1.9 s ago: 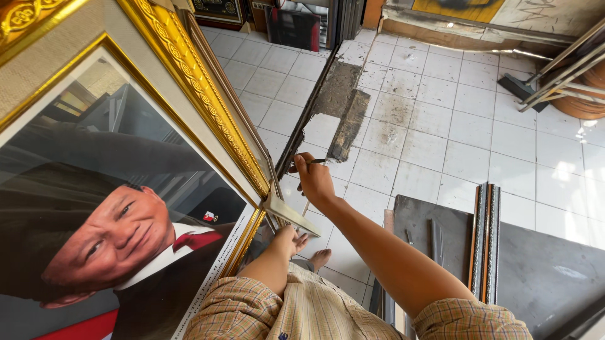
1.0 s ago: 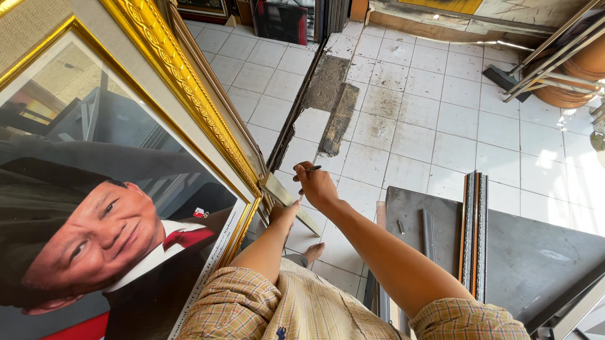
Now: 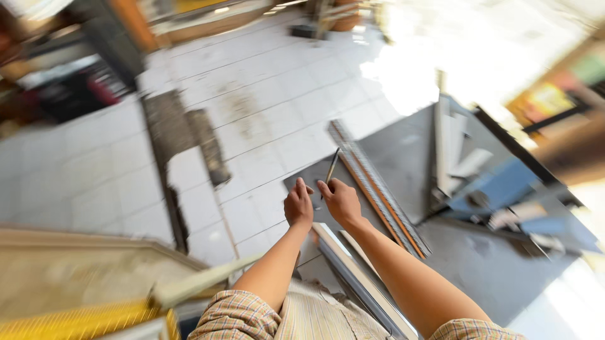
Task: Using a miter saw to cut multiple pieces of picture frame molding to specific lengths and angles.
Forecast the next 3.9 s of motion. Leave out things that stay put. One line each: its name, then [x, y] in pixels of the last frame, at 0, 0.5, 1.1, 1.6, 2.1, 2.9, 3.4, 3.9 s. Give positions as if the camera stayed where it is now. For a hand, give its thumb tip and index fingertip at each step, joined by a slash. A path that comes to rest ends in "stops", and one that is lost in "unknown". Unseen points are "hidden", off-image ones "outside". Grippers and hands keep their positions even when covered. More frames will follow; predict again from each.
black ornate molding strip: [383, 186] [383, 186] [378, 179] [406, 154] [519, 237] [475, 243] [486, 242] [524, 264]
black ornate molding strip: [373, 193] [370, 181] [366, 179] [377, 165] [378, 196] [361, 201] [432, 249] [432, 249]
left hand: [298, 179]/[312, 193] [375, 216]/[376, 208] [366, 228]/[372, 221] [384, 210]/[394, 201] [412, 215]/[414, 221] [398, 230]/[389, 224] [486, 249]/[485, 251] [504, 256]/[515, 248]
right hand: [320, 184]/[326, 195] [387, 236]/[391, 237] [392, 230]/[401, 219] [416, 222]/[429, 217] [491, 243]/[482, 233] [439, 237]/[454, 249] [537, 259]/[543, 265] [544, 231]/[552, 239]

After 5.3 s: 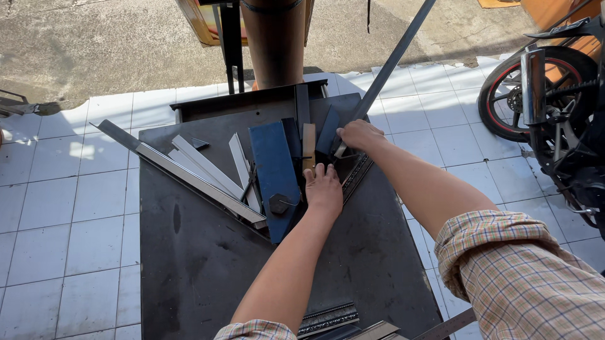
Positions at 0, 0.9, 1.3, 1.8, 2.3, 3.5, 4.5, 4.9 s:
black ornate molding strip: [348, 187] [325, 221] [315, 214] [323, 192] [323, 205] [320, 207] [323, 201] [321, 200]
metal stop block: [344, 146] [359, 126] stops
left hand: [327, 192]/[332, 174] [344, 236]/[346, 230] [243, 316]/[241, 300] [278, 295]/[258, 278] [281, 282]/[274, 284] [251, 291]/[236, 268] [254, 302]/[238, 269] [256, 299]/[237, 266]
right hand: [341, 125]/[349, 140] [341, 200]/[358, 180] [322, 220]/[326, 195] [330, 188]/[339, 167] [321, 235]/[322, 213] [316, 255]/[311, 224] stops

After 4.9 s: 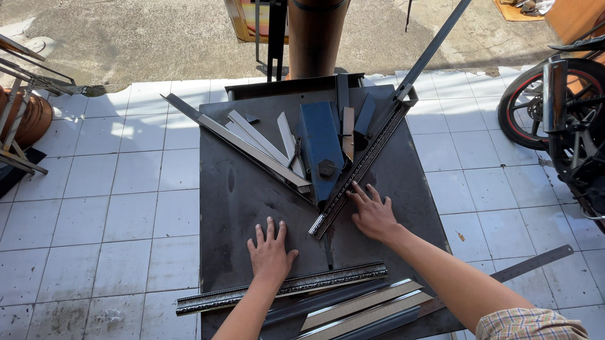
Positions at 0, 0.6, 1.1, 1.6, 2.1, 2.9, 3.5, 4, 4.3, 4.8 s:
black ornate molding strip: [359, 170] [356, 154] [354, 162] [365, 166] [366, 176] [365, 174] stops
small black molding offcut: hidden hidden hidden [309, 245] [290, 251] [274, 231] stops
left hand: [296, 251]/[282, 222] [294, 232]/[280, 204] [293, 237]/[279, 211] [309, 253]/[304, 246] [291, 263]/[287, 249] [275, 240]/[268, 222] [282, 247]/[275, 219] stops
right hand: [354, 214]/[347, 191] [355, 198]/[345, 176] [356, 201]/[344, 181] [356, 213]/[349, 196] [336, 195]/[354, 209] [343, 196]/[350, 197] [353, 204]/[357, 183] [352, 199]/[358, 178] [350, 216]/[345, 195] [354, 222]/[345, 195]

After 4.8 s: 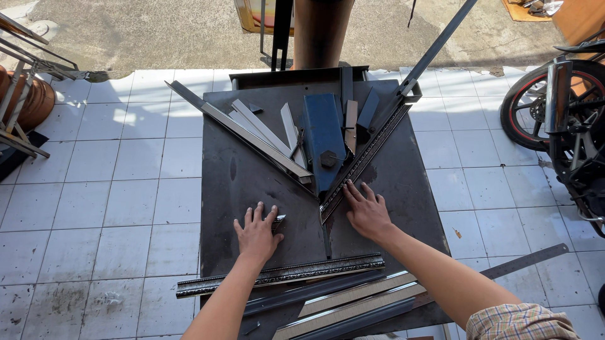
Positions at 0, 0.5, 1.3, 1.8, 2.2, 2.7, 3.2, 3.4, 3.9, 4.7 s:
black ornate molding strip: [364, 163] [360, 142] [365, 164] stops
small black molding offcut: [278, 220] [275, 197] [274, 226] [262, 214] stops
left hand: [282, 237]/[275, 208] [279, 212]/[272, 184] [317, 253]/[316, 242] [274, 237]/[276, 223] stops
right hand: [352, 214]/[345, 188] [351, 186]/[340, 164] [353, 211]/[344, 188] [341, 191]/[344, 177] [335, 193]/[340, 184] [342, 190]/[341, 186] [347, 203]/[350, 183] [348, 202]/[351, 180] [345, 200]/[351, 179] [342, 201]/[350, 178]

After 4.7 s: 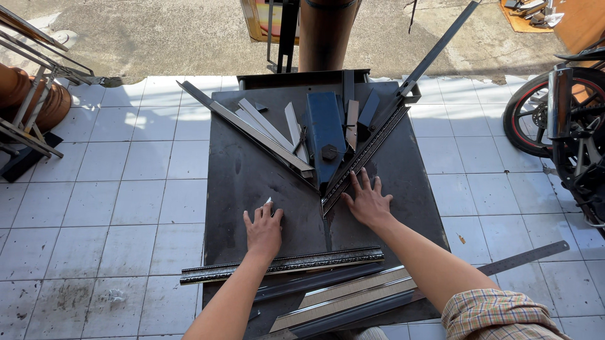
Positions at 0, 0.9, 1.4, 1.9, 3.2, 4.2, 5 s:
black ornate molding strip: [365, 161] [361, 137] [364, 152] [367, 159] stops
left hand: [278, 229]/[280, 215] [286, 203]/[282, 180] [287, 222]/[283, 199] [294, 237]/[288, 215] stops
right hand: [343, 194]/[351, 173] [352, 176]/[341, 161] [358, 195]/[345, 183] [357, 205]/[346, 185] [336, 184]/[350, 171] [347, 190]/[355, 171] [345, 196]/[350, 178]

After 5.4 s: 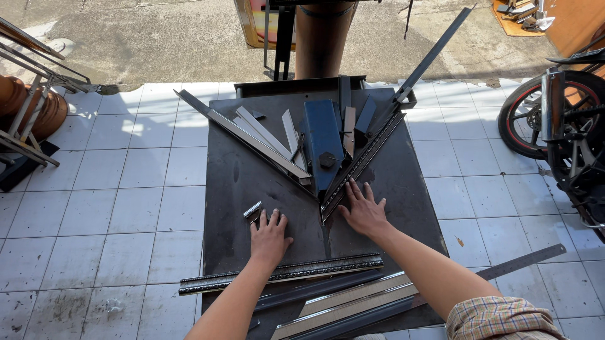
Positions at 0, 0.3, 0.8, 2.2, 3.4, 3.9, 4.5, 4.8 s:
black ornate molding strip: [362, 167] [364, 167] [364, 167] [358, 146] [357, 142] [361, 164] [362, 171] [362, 170]
left hand: [292, 240]/[284, 218] [292, 240]/[284, 219] [293, 241]/[285, 219] [288, 216]/[281, 195] [287, 210]/[280, 190] [289, 235]/[282, 214] stops
right hand: [340, 207]/[347, 184] [339, 206]/[347, 184] [339, 206]/[347, 184] [352, 180]/[347, 169] [353, 177]/[345, 163] [348, 200]/[344, 181] [339, 196]/[339, 188] [331, 192]/[338, 189]

